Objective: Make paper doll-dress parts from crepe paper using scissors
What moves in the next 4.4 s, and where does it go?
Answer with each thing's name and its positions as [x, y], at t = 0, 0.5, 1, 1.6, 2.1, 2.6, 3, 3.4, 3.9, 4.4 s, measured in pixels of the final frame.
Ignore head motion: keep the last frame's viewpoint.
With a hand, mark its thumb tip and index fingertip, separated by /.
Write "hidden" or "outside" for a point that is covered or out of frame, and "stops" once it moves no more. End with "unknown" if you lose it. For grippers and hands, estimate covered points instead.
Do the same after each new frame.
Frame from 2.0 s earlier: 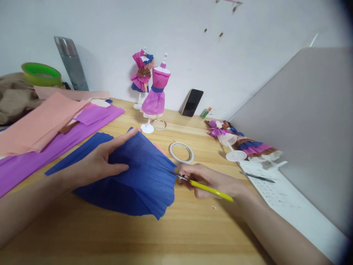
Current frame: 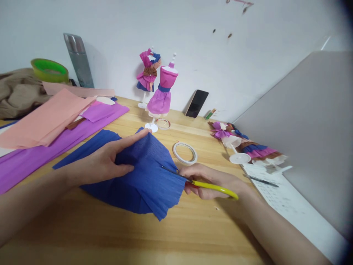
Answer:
left hand: [134, 166]/[144, 131] [139, 159]/[144, 129] [139, 162]/[145, 129] [138, 161]/[144, 127] [139, 163]/[149, 139] [138, 160]/[147, 135] [137, 153]/[144, 145] [137, 160]/[145, 154] [139, 163]/[146, 157] [138, 163]/[146, 156]
right hand: [193, 196]/[191, 193] [191, 197]/[189, 193] [201, 199]/[186, 189] [193, 197]/[190, 187] [194, 198]/[190, 190] [187, 199]/[192, 189] [186, 196]/[191, 187] [192, 201]/[189, 193] [184, 198]/[187, 190] [185, 199]/[187, 192]

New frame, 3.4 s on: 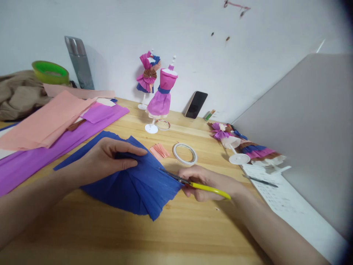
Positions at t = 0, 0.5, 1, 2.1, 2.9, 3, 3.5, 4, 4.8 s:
scissors with red and yellow handles: [191, 184] [188, 182] [188, 183] [184, 184] [182, 183] [181, 183] stops
left hand: [138, 160]/[146, 155] [140, 164]/[147, 157] [139, 163]/[147, 157] [139, 170]/[148, 158] [139, 170]/[146, 163] [139, 171]/[146, 164] [139, 171]/[146, 163] [139, 172]/[145, 166] [139, 170]/[145, 159]
right hand: [193, 201]/[190, 193] [185, 199]/[188, 190] [185, 199]/[188, 192] [187, 201]/[186, 191] [183, 198]/[182, 192] [184, 199]/[181, 192] [178, 199]/[179, 196] [179, 200]/[175, 197] [177, 199]/[175, 194]

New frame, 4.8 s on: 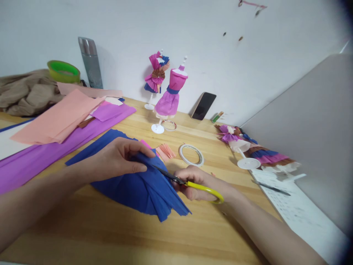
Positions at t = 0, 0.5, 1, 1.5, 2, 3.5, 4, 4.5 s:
scissors with red and yellow handles: [188, 184] [188, 184] [185, 185] [185, 186] [185, 185] [182, 185] stops
large blue crepe paper sheet: [133, 180] [134, 179] [134, 181] [133, 182] [134, 182] [133, 189] hidden hidden
left hand: [147, 169]/[154, 158] [146, 165]/[150, 160] [147, 168]/[151, 162] [148, 170]/[152, 163] [147, 169]/[152, 166] [152, 172]/[153, 173] unknown
right hand: [186, 200]/[183, 195] [184, 197]/[183, 196] [182, 197]/[183, 194] [185, 200]/[183, 195] [188, 201]/[181, 196] [186, 188]/[173, 194] [184, 193]/[174, 200] [181, 191]/[173, 199]

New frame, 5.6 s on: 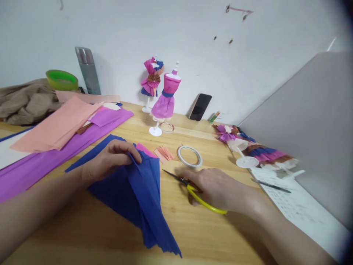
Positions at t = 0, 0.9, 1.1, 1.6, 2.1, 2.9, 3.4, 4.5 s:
large blue crepe paper sheet: [127, 186] [122, 185] [117, 183] hidden hidden [71, 132] stops
small blue crepe paper strip: hidden [176, 174] [177, 171] [180, 170] [177, 164] [173, 142] [175, 138] [178, 133]
left hand: [132, 163]/[138, 161] [138, 164]/[141, 143] [132, 158]/[141, 145] unknown
right hand: [196, 191]/[184, 184] [171, 162]/[176, 167] [172, 159]/[176, 165] [176, 159]/[179, 165] [173, 153]/[175, 158] [176, 146]/[176, 146] [178, 137]/[177, 135] [187, 123]/[189, 129]

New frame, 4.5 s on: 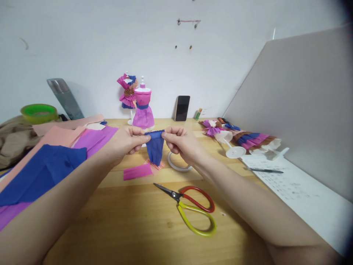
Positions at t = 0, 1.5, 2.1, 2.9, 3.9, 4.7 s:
small blue crepe paper strip: [155, 146] [151, 140] [154, 138] [155, 123] [154, 131] [151, 134]
right hand: [160, 134]/[165, 139] [157, 138]/[159, 136] [161, 133]/[166, 138] [157, 135]/[162, 140] [157, 138]/[163, 140] [155, 143]/[162, 144]

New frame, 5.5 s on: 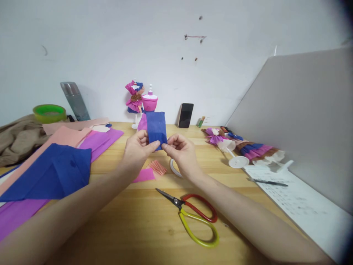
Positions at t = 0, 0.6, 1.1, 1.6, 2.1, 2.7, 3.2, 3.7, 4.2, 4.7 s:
small blue crepe paper strip: [157, 130] [158, 132] [162, 129] [161, 128] [157, 134] [160, 141] [161, 142] [157, 149] [154, 153] [155, 154]
left hand: [165, 142]/[158, 136] [164, 142]/[158, 140] [165, 147]/[161, 145] [162, 145]/[160, 148] [162, 143]/[159, 146] [164, 142]/[159, 145] [162, 142]/[158, 142] [152, 123]/[157, 146] [156, 146]/[145, 151] [154, 147]/[152, 154]
right hand: [162, 145]/[169, 146] [160, 145]/[165, 146] [162, 143]/[169, 146] [161, 144]/[165, 148] [157, 148]/[166, 153] [162, 143]/[164, 144] [166, 141]/[169, 140] [165, 146]/[164, 144] [162, 149]/[162, 148] [159, 148]/[162, 152]

